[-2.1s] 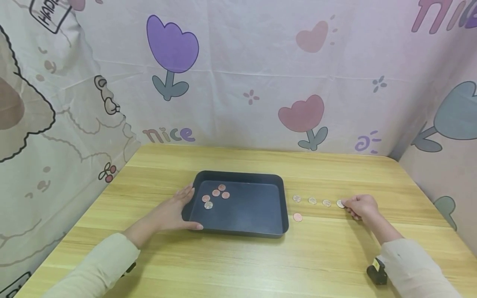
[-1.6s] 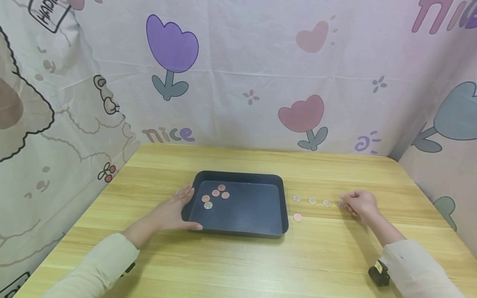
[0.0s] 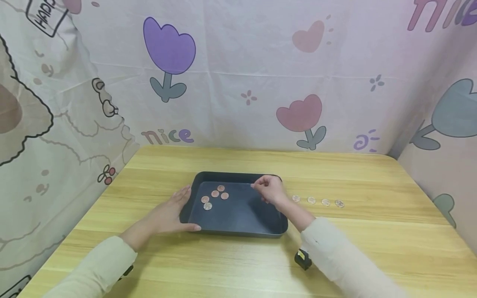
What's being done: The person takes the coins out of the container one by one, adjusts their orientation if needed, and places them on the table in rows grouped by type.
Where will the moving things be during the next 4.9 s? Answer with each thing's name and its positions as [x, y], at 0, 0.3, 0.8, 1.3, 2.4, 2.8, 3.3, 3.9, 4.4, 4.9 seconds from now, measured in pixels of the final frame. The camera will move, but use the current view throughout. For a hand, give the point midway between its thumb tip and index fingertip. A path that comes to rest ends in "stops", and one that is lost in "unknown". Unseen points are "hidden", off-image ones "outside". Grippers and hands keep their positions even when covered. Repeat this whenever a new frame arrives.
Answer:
copper coin: [224, 195] [224, 195] [224, 195] [224, 196] [230, 195] [242, 192] [252, 192] [274, 196] [293, 200] [308, 212]
right hand: [248, 188] [232, 189] [220, 191] [218, 195] [227, 196] [239, 193] [250, 194] [273, 199] [292, 203] [308, 215]

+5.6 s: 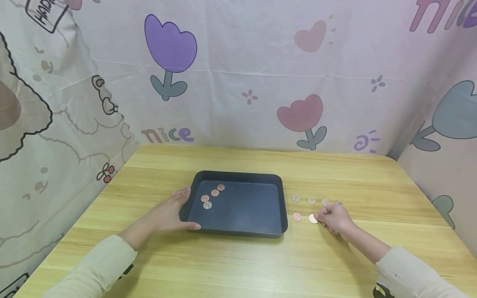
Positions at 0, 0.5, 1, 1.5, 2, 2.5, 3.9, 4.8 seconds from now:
copper coin: [215, 193] [215, 193] [215, 193] [215, 193] [215, 193] [215, 193] [219, 200] [234, 204]
right hand: [314, 221] [309, 212] [279, 201] [249, 196] [226, 190] [212, 187] [212, 202] [232, 205]

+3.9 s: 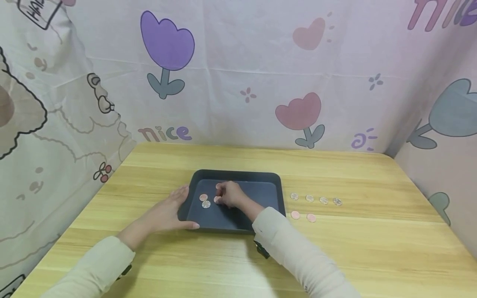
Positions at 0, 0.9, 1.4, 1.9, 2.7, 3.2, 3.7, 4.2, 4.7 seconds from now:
copper coin: [218, 199] [233, 203] [251, 200] [277, 199] [312, 208] [326, 215] [329, 219] stops
right hand: [211, 201] [231, 204] [250, 201] [276, 202] [311, 211] [326, 218] [329, 224] [326, 212] [294, 198]

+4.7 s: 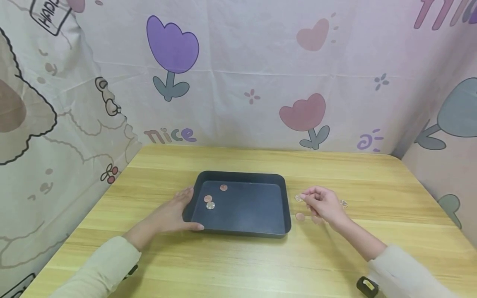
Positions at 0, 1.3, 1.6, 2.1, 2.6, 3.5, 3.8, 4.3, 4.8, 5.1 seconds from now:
silver coin: [210, 205] [210, 205] [210, 205] [210, 205] [211, 207] [217, 209] [223, 209] [239, 205] [257, 199] [276, 194]
right hand: [298, 199] [218, 194] [208, 199] [203, 207] [204, 208] [213, 210] [221, 209] [237, 206] [256, 200] [275, 196]

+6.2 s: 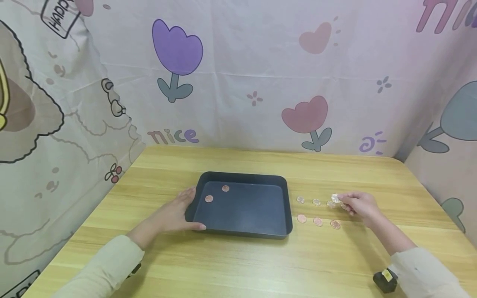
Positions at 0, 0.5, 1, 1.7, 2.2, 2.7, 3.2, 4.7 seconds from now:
silver coin: [336, 198] [350, 201] [354, 204] [359, 207] stops
right hand: [335, 202] [351, 206] unknown

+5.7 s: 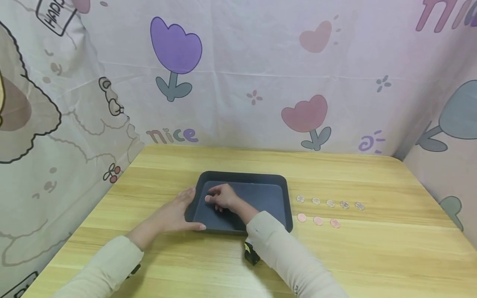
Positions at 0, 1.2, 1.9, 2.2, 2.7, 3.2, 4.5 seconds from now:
copper coin: [209, 199] [209, 205] [213, 207] [215, 207] [217, 207] [225, 208] [274, 204]
right hand: [200, 197] [202, 206] [208, 208] [209, 207] [212, 209] [221, 208] [273, 205]

